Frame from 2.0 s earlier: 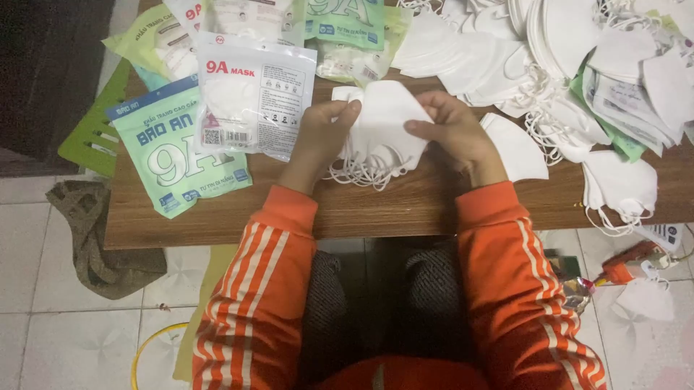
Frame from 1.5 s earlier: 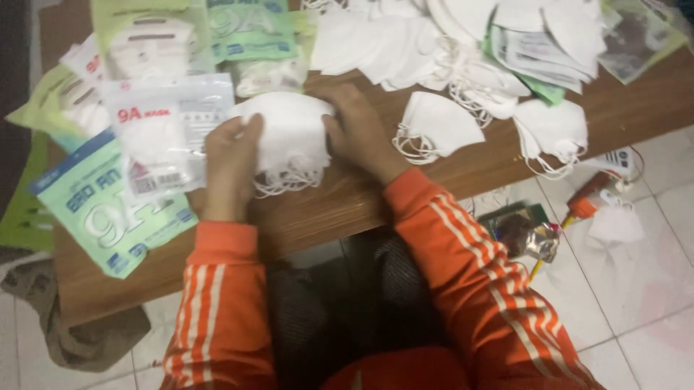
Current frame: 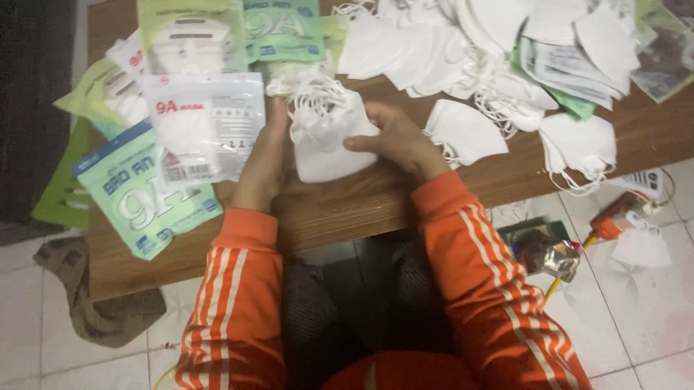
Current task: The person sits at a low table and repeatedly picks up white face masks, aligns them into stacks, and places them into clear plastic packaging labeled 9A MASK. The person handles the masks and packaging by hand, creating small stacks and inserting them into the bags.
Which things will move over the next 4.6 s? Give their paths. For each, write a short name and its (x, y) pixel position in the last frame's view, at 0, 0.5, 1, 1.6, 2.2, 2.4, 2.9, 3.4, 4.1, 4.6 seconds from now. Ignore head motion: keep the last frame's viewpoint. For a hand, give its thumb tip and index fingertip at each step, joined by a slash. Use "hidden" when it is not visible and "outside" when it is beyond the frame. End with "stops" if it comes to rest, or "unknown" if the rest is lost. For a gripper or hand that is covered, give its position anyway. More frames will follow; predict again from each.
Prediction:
stack of white face masks: (329, 135) (342, 165) (325, 127) (324, 125) (322, 125) (325, 125) (328, 126) stops
left hand: (274, 87)/(297, 95) (347, 152)/(327, 124) (297, 114)/(302, 106) (294, 113)/(302, 106) (292, 114)/(300, 109) (293, 114)/(301, 109) (297, 115)/(305, 110) (297, 115)/(305, 110) (296, 116)/(307, 110) (295, 121)/(305, 113)
right hand: (345, 147)/(345, 118) (349, 163)/(348, 133) (366, 119)/(364, 80) (364, 116)/(360, 105) (360, 116)/(355, 91) (357, 117)/(353, 90) (356, 113)/(362, 59) (354, 118)/(352, 97) (369, 106)/(356, 92) (363, 104)/(348, 90)

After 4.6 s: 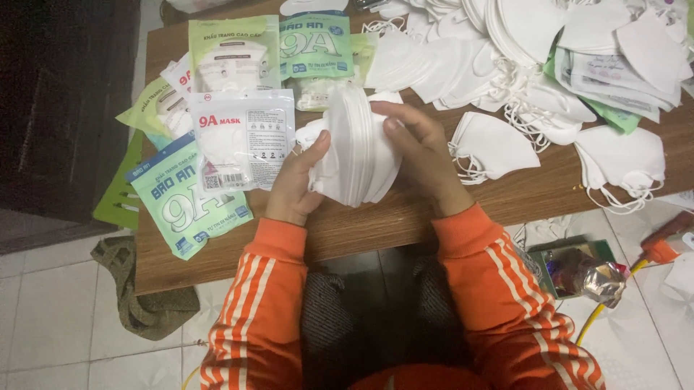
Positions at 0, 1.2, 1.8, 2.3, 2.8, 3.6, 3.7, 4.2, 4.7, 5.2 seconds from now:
stack of white face masks: (354, 145) (356, 147) (356, 147) (356, 148) (356, 149) (363, 150) (374, 143) (368, 112) (365, 144) (360, 133)
left hand: (323, 137)/(332, 129) (325, 138)/(332, 127) (326, 137)/(333, 127) (329, 137)/(336, 125) (330, 137)/(337, 126) (347, 136)/(337, 130) (349, 141)/(333, 128) (376, 155)/(362, 147) (355, 168)/(344, 146) (349, 161)/(340, 139)
right hand: (387, 121)/(373, 107) (377, 130)/(384, 84) (376, 129)/(379, 91) (375, 134)/(374, 110) (372, 135)/(371, 109) (370, 151)/(393, 84) (406, 137)/(430, 68) (395, 114)/(418, 93) (385, 160)/(386, 137) (446, 107)/(444, 90)

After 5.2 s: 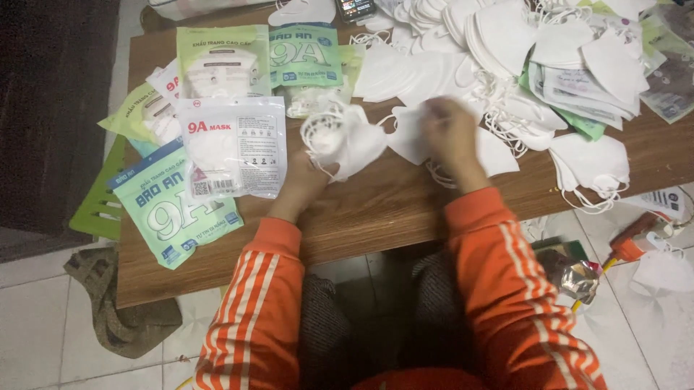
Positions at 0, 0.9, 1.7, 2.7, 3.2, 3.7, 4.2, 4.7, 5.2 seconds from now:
stack of white face masks: (347, 141) (305, 113) (396, 88) (409, 111) (383, 149) (404, 150) (398, 165) (383, 150) (381, 161)
clear 9A MASK bag with purple lettering: (578, 92) (549, 46) (384, 184) (335, 168) (330, 156) (330, 155) (331, 144) (363, 154) (382, 169)
left hand: (337, 167)/(328, 147) (306, 144)/(295, 138) (378, 169)/(357, 138) (387, 185)/(376, 174) (374, 155)/(366, 154) (371, 147)/(378, 147) (387, 144)/(386, 139) (429, 188)/(429, 174) (357, 166)/(349, 145)
right hand: (429, 117)/(426, 102) (545, 42)/(544, 49) (400, 76)/(430, 82) (422, 99)/(421, 92) (391, 139)/(399, 133) (403, 145)/(418, 127) (381, 167)/(386, 154) (384, 155)/(387, 146) (392, 138)/(393, 130)

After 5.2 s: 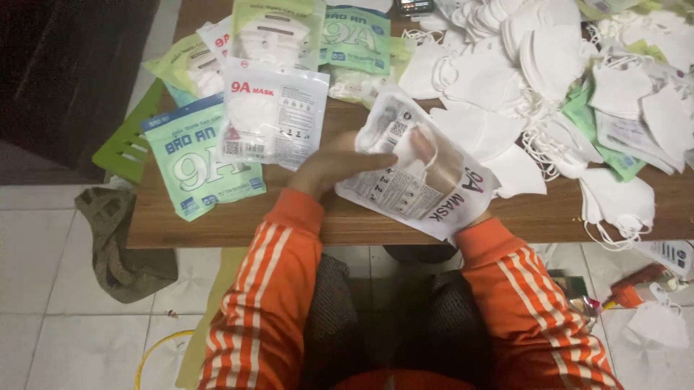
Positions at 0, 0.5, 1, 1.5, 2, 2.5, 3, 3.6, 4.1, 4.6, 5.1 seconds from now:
clear 9A MASK bag with purple lettering: (421, 168) (295, 56) (281, 79) (300, 106) stops
white face mask: hidden (447, 139) (447, 136) (421, 129) (394, 128) (397, 132) (402, 151) (407, 158) (409, 160) (394, 146) (400, 153)
white face mask: hidden (483, 134) (480, 132) (476, 131) (473, 130) (447, 159) (423, 165) (417, 171) (419, 171) hidden hidden
white face mask: (518, 173) (518, 173) (518, 173) (518, 173) (518, 173) (518, 173) (518, 173) (518, 173) (518, 173) (485, 163) (484, 161)
left hand: (398, 161)/(386, 139) (285, 82)/(278, 70) (283, 123)/(276, 67) (400, 150)/(410, 139) (367, 118)/(379, 114) (369, 120)/(382, 114) (387, 139)/(393, 133) (394, 140)/(398, 137) (396, 141)/(400, 137) (385, 132)/(388, 127) (382, 136)/(386, 129)
right hand: (429, 142)/(430, 134) (514, 122)/(515, 118) (458, 147)/(490, 122) (464, 120)/(462, 111) (500, 146)/(489, 137) (477, 144)/(467, 141) (446, 157)/(440, 157) (438, 153)/(434, 151) (439, 152)/(435, 150) (498, 152)/(502, 145) (501, 167)/(511, 146)

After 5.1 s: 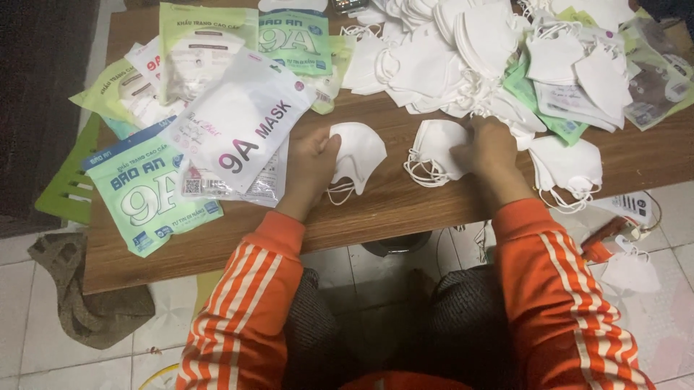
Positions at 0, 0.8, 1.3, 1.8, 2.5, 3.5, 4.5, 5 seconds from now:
white face mask: (356, 152) (366, 160) (360, 156) (360, 156) (360, 155) (369, 157) (352, 146) (354, 151)
white face mask: (442, 147) (368, 163) hidden hidden hidden hidden hidden hidden
white face mask: hidden (462, 141) (439, 149) (440, 150) (398, 164) (380, 158) hidden hidden
white face mask: hidden hidden hidden hidden hidden hidden (419, 151) (361, 153)
left hand: (335, 138)/(340, 129) (348, 143)/(353, 138) (342, 141)/(344, 132) (342, 142)/(346, 132) (350, 140)/(352, 133) (353, 152)/(371, 142) (343, 142)/(348, 136) (338, 140)/(341, 146)
right hand: (461, 150)/(468, 128) (390, 153)/(390, 148) (447, 141)/(449, 127) (447, 154)/(460, 127) (412, 145)/(413, 138) (407, 138)/(405, 129) (435, 130)/(438, 120) (435, 133)/(442, 126)

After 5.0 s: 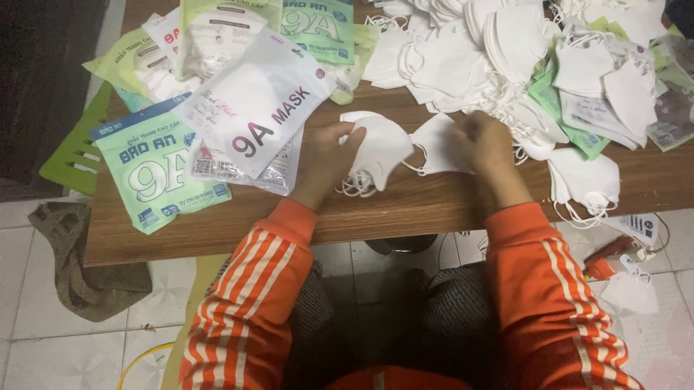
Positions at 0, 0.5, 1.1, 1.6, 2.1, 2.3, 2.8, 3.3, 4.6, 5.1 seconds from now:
white face mask: (375, 146) (367, 145) (389, 157) (369, 130) (365, 119) (367, 119) (367, 131) (374, 141) (365, 139) (362, 142)
white face mask: (440, 144) (441, 137) (395, 157) hidden hidden hidden hidden hidden hidden hidden
white face mask: hidden hidden (449, 68) (449, 68) (458, 72) (459, 138) (441, 175) (436, 172) (370, 143) (366, 144)
left hand: (360, 133)/(362, 140) (351, 131)/(356, 137) (368, 136)/(371, 137) (347, 114)/(353, 117) (341, 105)/(347, 104) (342, 104)/(349, 102) (342, 112)/(348, 112) (350, 124)/(356, 124) stops
right hand: (454, 135)/(461, 129) (459, 131)/(462, 122) (412, 147)/(413, 142) (469, 83)/(485, 79) (484, 90)/(488, 86) (495, 138)/(494, 138) (454, 158)/(452, 148) (442, 165)/(440, 153) (433, 143)/(434, 131) (444, 147)/(444, 137)

